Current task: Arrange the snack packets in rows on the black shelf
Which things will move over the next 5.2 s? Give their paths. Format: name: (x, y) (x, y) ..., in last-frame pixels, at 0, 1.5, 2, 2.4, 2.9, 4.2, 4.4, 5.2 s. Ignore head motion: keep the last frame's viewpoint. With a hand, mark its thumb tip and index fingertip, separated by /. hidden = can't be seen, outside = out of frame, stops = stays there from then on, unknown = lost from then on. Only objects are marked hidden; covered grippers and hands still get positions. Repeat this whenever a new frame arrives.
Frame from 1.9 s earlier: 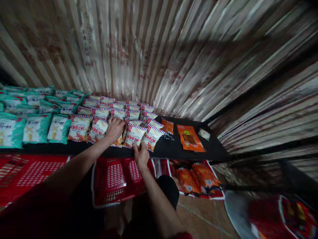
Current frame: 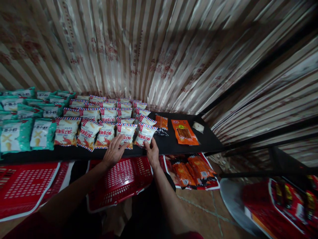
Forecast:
left hand: (123, 149)/(129, 143) (125, 148)/(128, 139) (117, 123)/(119, 117) (119, 113)/(121, 113) (120, 113)/(122, 113) (123, 105)/(123, 106) (124, 106)/(124, 107) (109, 100)/(112, 101)
right hand: (146, 141)/(149, 135) (158, 126)/(150, 121) (155, 116)/(148, 116) (154, 114)/(147, 114) (155, 114)/(144, 116) (151, 104)/(143, 106) (148, 103)/(140, 106) (143, 97)/(141, 97)

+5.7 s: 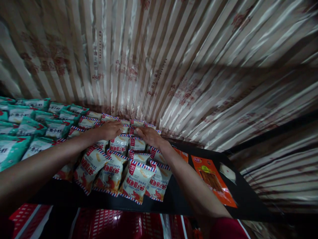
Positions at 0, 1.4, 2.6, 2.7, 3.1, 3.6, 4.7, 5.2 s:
left hand: (122, 131)/(124, 131) (88, 203)/(97, 189) (78, 223)/(92, 205) (78, 219)/(92, 201) (82, 213)/(94, 196) (78, 205)/(89, 187) (48, 195)/(63, 176) outside
right hand: (135, 131)/(135, 134) (111, 158)/(109, 152) (109, 159)/(110, 153) (109, 158)/(111, 153) (111, 156)/(112, 152) (93, 186)/(90, 173) (76, 184)/(67, 170) (13, 190)/(1, 176)

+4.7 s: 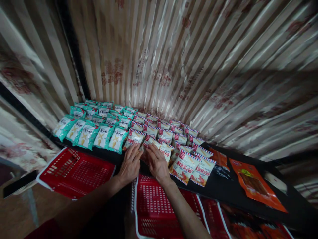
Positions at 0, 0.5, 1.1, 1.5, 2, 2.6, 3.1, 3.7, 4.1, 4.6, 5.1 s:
left hand: (137, 161)/(143, 151) (101, 140)/(101, 132) (110, 148)/(113, 139) (118, 153)/(123, 143) (132, 161)/(137, 151) (135, 165)/(141, 155) (139, 166)/(148, 158) (139, 164)/(148, 158) (141, 167)/(150, 160) (136, 162)/(142, 153) (132, 161)/(139, 152)
right hand: (151, 158)/(145, 149) (123, 154)/(117, 145) (125, 160)/(121, 151) (131, 159)/(128, 150) (145, 163)/(143, 152) (158, 173)/(156, 162) (161, 170)/(158, 161) (159, 166)/(156, 159) (160, 166)/(158, 159) (154, 162)/(153, 152) (152, 162)/(151, 150)

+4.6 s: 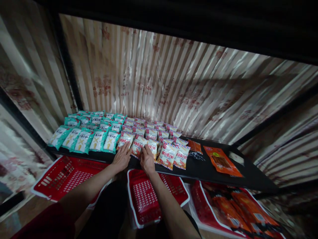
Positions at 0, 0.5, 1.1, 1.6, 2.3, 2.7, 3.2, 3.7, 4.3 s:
left hand: (128, 157)/(133, 149) (125, 157)/(130, 148) (122, 160)/(127, 149) (121, 163)/(125, 151) (124, 160)/(127, 151) (124, 156)/(126, 148) (119, 148)/(121, 140) (92, 141)/(93, 132) (91, 143)/(93, 134)
right hand: (143, 155)/(142, 147) (142, 154)/(141, 145) (128, 161)/(126, 149) (126, 161)/(125, 150) (126, 159)/(124, 150) (129, 152)/(128, 144) (127, 152)/(125, 141) (102, 142)/(102, 134) (97, 142)/(99, 134)

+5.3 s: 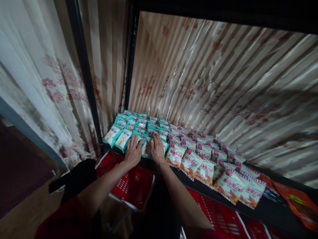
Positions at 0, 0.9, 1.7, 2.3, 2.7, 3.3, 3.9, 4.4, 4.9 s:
left hand: (140, 149)/(142, 140) (154, 141)/(155, 133) (156, 139)/(156, 131) (155, 139)/(155, 132) (154, 138)/(154, 132) (156, 136)/(153, 131) (155, 137)/(153, 130) (154, 134)/(153, 129) (155, 131)/(155, 129)
right hand: (152, 141)/(152, 135) (155, 136)/(153, 130) (156, 135)/(155, 129) (156, 135)/(154, 130) (155, 133)/(154, 129) (157, 131)/(156, 128) (157, 132)/(156, 129) stops

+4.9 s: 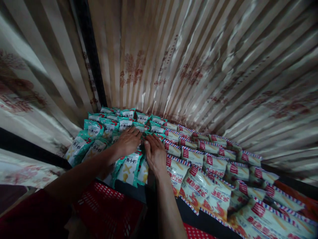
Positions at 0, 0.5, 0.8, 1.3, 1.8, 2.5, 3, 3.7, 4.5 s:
left hand: (142, 140)/(143, 135) (136, 135)/(138, 136) (132, 132)/(135, 134) (133, 132)/(133, 134) (135, 128)/(136, 130) (136, 122)/(137, 126) (136, 122)/(139, 124) (137, 122)/(137, 124) (137, 122)/(136, 125)

